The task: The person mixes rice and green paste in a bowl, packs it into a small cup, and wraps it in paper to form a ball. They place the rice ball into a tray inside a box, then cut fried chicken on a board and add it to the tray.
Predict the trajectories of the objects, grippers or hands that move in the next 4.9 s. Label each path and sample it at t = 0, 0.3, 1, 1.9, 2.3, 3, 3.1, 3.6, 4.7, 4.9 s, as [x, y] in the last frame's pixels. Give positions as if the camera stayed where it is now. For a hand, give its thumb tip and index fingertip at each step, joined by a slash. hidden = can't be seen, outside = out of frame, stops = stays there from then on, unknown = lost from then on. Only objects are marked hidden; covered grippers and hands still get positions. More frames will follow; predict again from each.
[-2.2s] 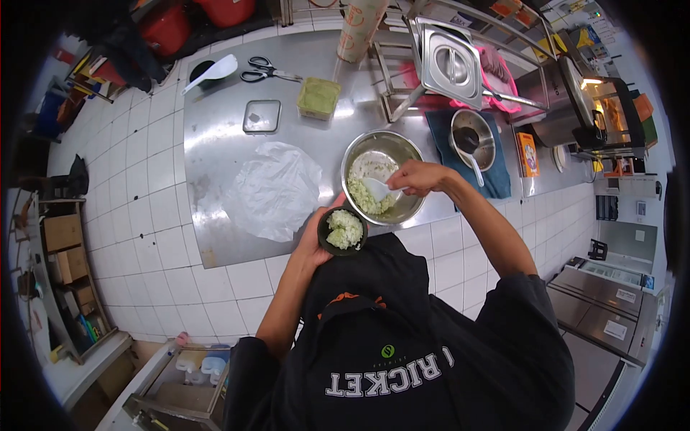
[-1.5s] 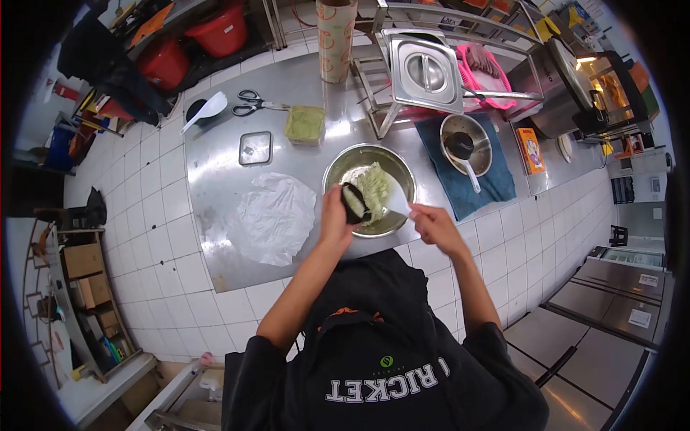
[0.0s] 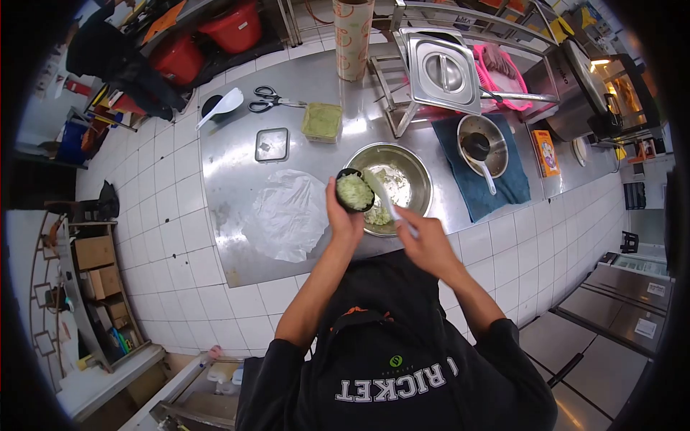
small black cup: [354, 191] [335, 220] [335, 219] [335, 219] [333, 228] [351, 246] [351, 246] [339, 242] [389, 194] [385, 189]
white rice paddle: [386, 199] [393, 184] [386, 183] [394, 170] [409, 172] [373, 211] [372, 211] [396, 199] [426, 186] [407, 197]
left hand: [328, 182]/[343, 176] [312, 209]/[335, 202] [313, 208]/[337, 202] [313, 210]/[335, 201] [314, 216]/[333, 209] [334, 224]/[356, 212] [335, 224]/[357, 211] [319, 222]/[335, 213] [375, 162]/[395, 174] [371, 160]/[390, 172]
right hand: [402, 224]/[398, 208] [399, 205]/[401, 197] [401, 191]/[400, 191] [401, 196]/[402, 194] [425, 183]/[426, 181] [378, 224]/[388, 224] [379, 220]/[391, 222] [415, 200]/[410, 203] [437, 208]/[432, 191] [419, 229]/[417, 209]

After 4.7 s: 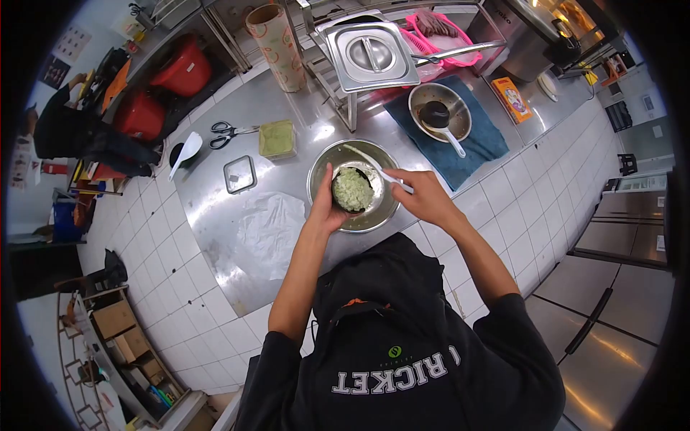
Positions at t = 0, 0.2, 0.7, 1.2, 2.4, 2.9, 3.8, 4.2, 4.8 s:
small black cup: [351, 190] [349, 186] [354, 191] [343, 181] [333, 181] [330, 182] [320, 234] stops
white rice paddle: [379, 171] [366, 188] [376, 170] [356, 188] [372, 173] [355, 185] [346, 182] [355, 188] [333, 171]
left hand: [328, 163]/[354, 168] [324, 162]/[350, 168] [332, 164]/[355, 171] [325, 163]/[342, 162] [310, 171]/[326, 166] [309, 178]/[327, 168] [298, 224]/[320, 210] stops
right hand: [397, 190]/[388, 175] [388, 216]/[380, 196] [397, 196]/[389, 180] [368, 220]/[365, 204] [375, 206]/[373, 192] [373, 204]/[367, 188] [364, 188]/[366, 188] [364, 194]/[367, 194] [354, 183]/[357, 183]

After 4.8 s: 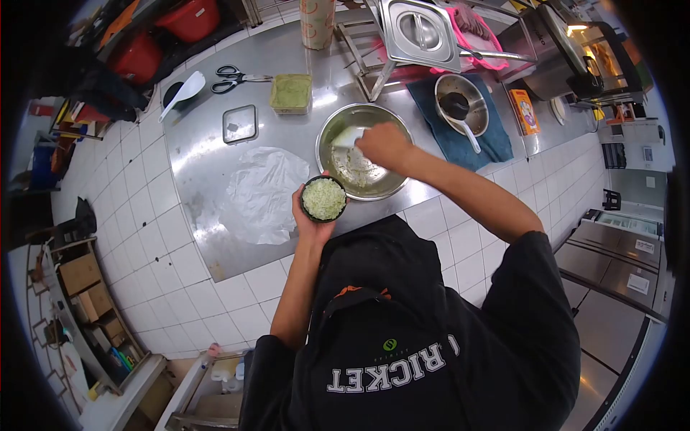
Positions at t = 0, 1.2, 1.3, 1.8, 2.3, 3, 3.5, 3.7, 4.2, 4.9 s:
small black cup: [323, 199] [322, 198] [322, 198] [323, 197] [322, 198] [322, 198] [305, 200] [326, 169] [374, 133] [373, 134]
white rice paddle: [351, 137] [362, 161] [363, 128] [396, 148] [389, 125] [357, 171] [370, 157] [381, 133] [403, 145] [442, 140]
left hand: [301, 186]/[326, 173] [299, 185]/[323, 172] [299, 185]/[324, 172] [299, 186]/[324, 172] [300, 186]/[323, 172] [298, 186]/[321, 172] [281, 193]/[301, 179] [293, 158]/[322, 148] [346, 109]/[381, 104] [341, 115]/[369, 105]
right hand: [371, 153]/[374, 154] [385, 161]/[384, 159] [381, 143]/[381, 143] [403, 139]/[406, 139] [399, 121]/[398, 116] [358, 160]/[364, 155] [386, 148]/[384, 146] [412, 147]/[403, 132] [446, 189]/[433, 158] [449, 192]/[452, 163]

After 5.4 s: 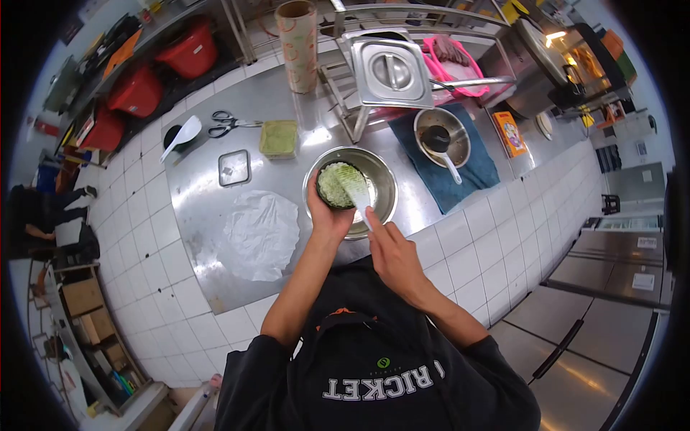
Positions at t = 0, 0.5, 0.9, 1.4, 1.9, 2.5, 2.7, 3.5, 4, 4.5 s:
small black cup: [340, 185] [270, 235] [247, 234] [244, 242] [245, 248] [244, 243] [243, 246] [187, 209] [196, 214] [196, 214]
white wrapping paper: [262, 234] [262, 234] [262, 234] [262, 234] [262, 234] [257, 239] [258, 242] [251, 249] [253, 247] [256, 259]
left hand: [314, 172]/[336, 163] [252, 235]/[268, 219] [254, 231]/[239, 225] [280, 279]/[253, 266] [253, 292]/[249, 274] [258, 292]/[254, 285] [254, 295]/[250, 286] [237, 297]/[235, 287] [229, 285]/[228, 274] [236, 297]/[238, 293]
right hand: [374, 241]/[373, 209] [385, 201]/[386, 194] [306, 216]/[301, 213] [255, 255]/[239, 230] [268, 250]/[238, 242] [265, 246]/[237, 238] [263, 249]/[236, 240] [193, 218]/[196, 188] [278, 276]/[265, 255] [286, 270]/[288, 268]

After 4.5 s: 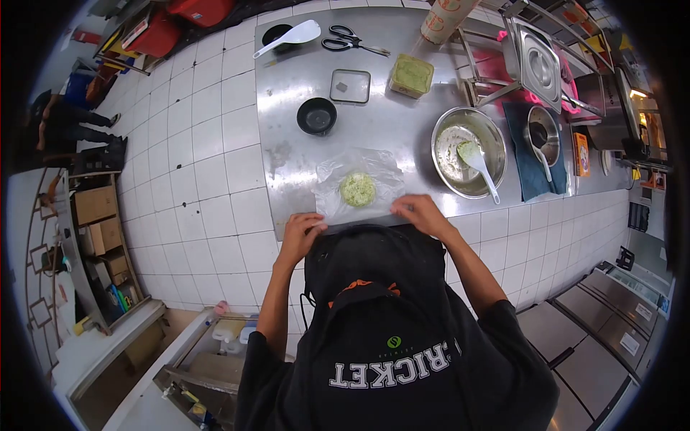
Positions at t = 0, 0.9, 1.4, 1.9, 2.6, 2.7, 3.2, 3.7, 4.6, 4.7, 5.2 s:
left hand: [321, 226]/[323, 221] [365, 216]/[368, 196] [366, 216]/[363, 198] [330, 186]/[326, 193] [337, 182]/[338, 169] [338, 182]/[338, 172] [340, 205]/[338, 193] [341, 187]/[343, 175] [367, 183]/[362, 180] [366, 179]/[361, 176] [341, 175]/[347, 180]
right hand: [397, 209]/[396, 207] [361, 144]/[362, 127] [358, 191]/[362, 188] [368, 212]/[358, 192] [380, 177]/[376, 159] [380, 178]/[378, 163] [384, 192]/[380, 186] [375, 179]/[374, 170] [363, 193]/[375, 180] [358, 197]/[372, 184] [349, 193]/[361, 168]

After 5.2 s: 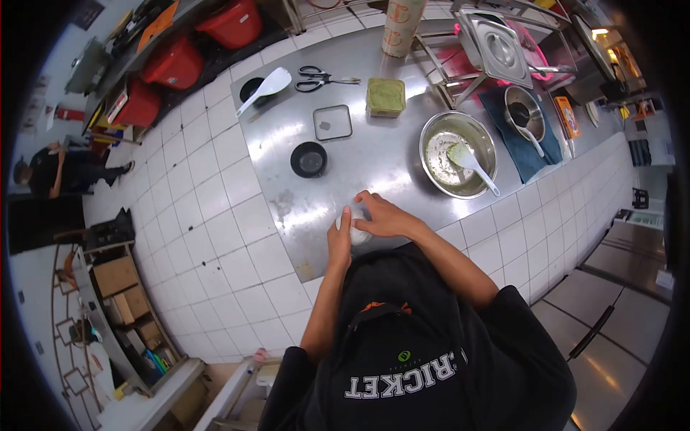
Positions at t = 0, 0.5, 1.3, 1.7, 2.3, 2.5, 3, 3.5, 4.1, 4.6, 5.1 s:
small black cup: [308, 159] [308, 159] [308, 159] [308, 159] [308, 159] [307, 159] [250, 95] stops
white wrapping paper: [354, 224] [420, 234] [407, 210] [400, 216] stops
long white plastic bag: hidden hidden hidden hidden [291, 149] [291, 149] [291, 149] [291, 149] [299, 146] [292, 143] [310, 147]
left hand: [344, 210]/[351, 213] [415, 213]/[413, 218] [401, 197]/[384, 205] [304, 263]/[299, 261] [274, 357]/[284, 362] [257, 336]/[266, 339] [242, 243]/[234, 250] [229, 223]/[224, 223] stops
right hand: [355, 225]/[361, 199] [430, 236]/[411, 226] [492, 249]/[488, 247] [420, 283]/[428, 289] [254, 207]/[257, 189] [292, 170]/[310, 139] [302, 144]/[312, 136] [311, 196]/[315, 197] [304, 170]/[308, 170] [284, 170]/[291, 165] [310, 164]/[315, 165]

